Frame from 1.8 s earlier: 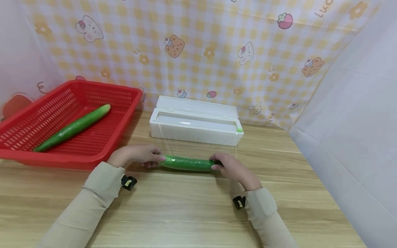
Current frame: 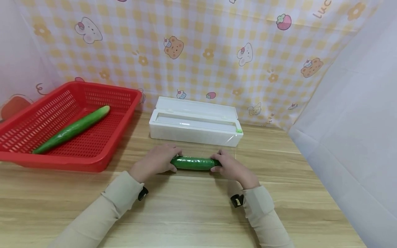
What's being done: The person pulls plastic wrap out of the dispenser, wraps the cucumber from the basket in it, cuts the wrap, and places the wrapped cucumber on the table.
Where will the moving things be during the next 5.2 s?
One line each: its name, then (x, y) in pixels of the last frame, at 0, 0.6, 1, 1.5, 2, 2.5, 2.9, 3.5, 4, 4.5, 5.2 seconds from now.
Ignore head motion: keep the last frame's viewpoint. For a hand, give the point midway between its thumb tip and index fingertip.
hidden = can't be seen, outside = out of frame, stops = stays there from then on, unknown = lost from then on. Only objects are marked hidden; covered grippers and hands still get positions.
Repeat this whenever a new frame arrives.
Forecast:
green cucumber: (191, 163) (192, 160) (193, 156) (193, 154) (194, 150) stops
clear plastic wrap sheet: (195, 148) (195, 145) (195, 145) (195, 143) (195, 141) stops
left hand: (177, 165) (178, 158) (175, 157) (174, 152) (172, 149) (171, 146) (171, 146) (209, 134) (237, 134) (236, 131) (233, 131)
right hand: (208, 165) (210, 161) (210, 156) (211, 156) (212, 154) (214, 147) (237, 136) (236, 139) stops

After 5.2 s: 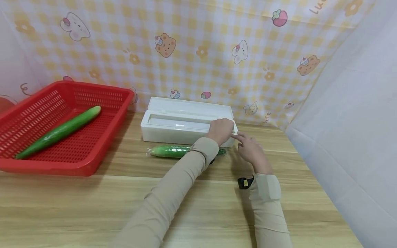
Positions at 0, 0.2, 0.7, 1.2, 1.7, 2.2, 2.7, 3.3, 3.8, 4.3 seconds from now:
small green slide cutter: hidden hidden hidden hidden (203, 129) (196, 128) (192, 128) (162, 125) (148, 123) (147, 123)
left hand: (228, 131) (228, 132) (226, 131) (225, 131) (196, 128) (188, 126) (188, 128) (157, 125) (142, 122) (141, 120)

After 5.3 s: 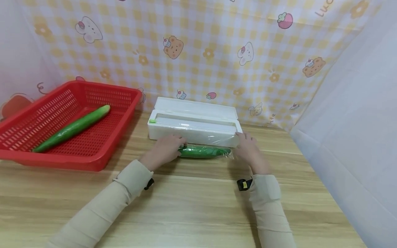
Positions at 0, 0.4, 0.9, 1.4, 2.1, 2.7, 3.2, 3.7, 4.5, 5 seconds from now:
green cucumber: (194, 152) (194, 152) (194, 154) (193, 160) (192, 167) (191, 165) (190, 163) (192, 163) (193, 162) (194, 159)
clear plastic wrap sheet: (195, 144) (195, 144) (195, 147) (195, 153) (193, 163) (192, 163) (191, 161) (193, 162) (194, 161) (195, 158)
left hand: (181, 151) (181, 152) (181, 154) (180, 160) (180, 165) (178, 164) (178, 159) (185, 165) (183, 158) (182, 157)
right hand: (234, 139) (209, 151) (206, 156) (206, 163) (206, 169) (204, 167) (201, 164) (201, 161) (202, 164) (206, 162)

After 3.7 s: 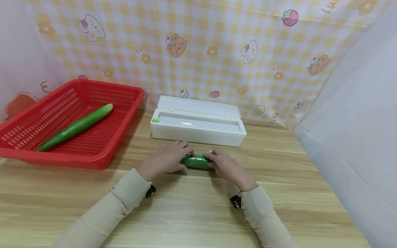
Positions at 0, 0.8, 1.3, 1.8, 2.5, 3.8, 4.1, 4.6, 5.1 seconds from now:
green cucumber: (195, 162) (196, 161) (197, 158) (197, 156) (198, 155) (198, 154) (200, 153) (208, 146) (214, 149)
clear plastic wrap sheet: (196, 161) (197, 160) (197, 158) (198, 156) (198, 155) (200, 154) (201, 153) (209, 145) (215, 148)
left hand: (188, 164) (186, 157) (185, 156) (182, 155) (181, 153) (183, 159) (191, 156) (199, 154) (206, 157)
right hand: (204, 160) (205, 164) (209, 161) (211, 158) (213, 157) (216, 154) (216, 151) (233, 126) (259, 129)

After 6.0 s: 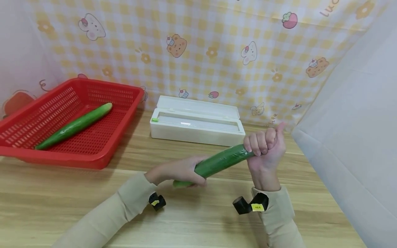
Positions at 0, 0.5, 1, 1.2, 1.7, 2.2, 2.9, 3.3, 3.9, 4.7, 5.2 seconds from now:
green cucumber: (218, 163) (217, 155) (211, 145) (206, 152) (205, 153) (205, 153) (204, 145) (204, 144) (203, 146) stops
clear plastic wrap sheet: (219, 162) (219, 154) (212, 145) (206, 151) (205, 152) (205, 153) (205, 145) (206, 144) (204, 145) stops
left hand: (208, 178) (203, 168) (186, 157) (181, 157) (182, 153) (177, 154) (174, 143) (172, 129) (175, 147) (181, 151) (175, 149)
right hand: (278, 136) (284, 136) (248, 122) (223, 145) (216, 160) (214, 159) (237, 155) (241, 157) (226, 153) (223, 150) (224, 155)

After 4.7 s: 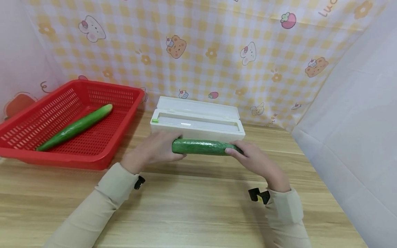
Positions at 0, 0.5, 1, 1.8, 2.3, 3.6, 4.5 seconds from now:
green cucumber: (203, 147) (202, 148) (203, 151) (200, 146) (199, 148) (211, 152) (264, 131)
clear plastic wrap sheet: (203, 146) (203, 147) (203, 151) (202, 146) (200, 148) (212, 152) (264, 131)
left hand: (181, 151) (175, 149) (180, 145) (186, 145) (182, 143) (177, 134) (169, 137)
right hand: (223, 150) (224, 155) (224, 165) (227, 153) (215, 158) (230, 160) (275, 144)

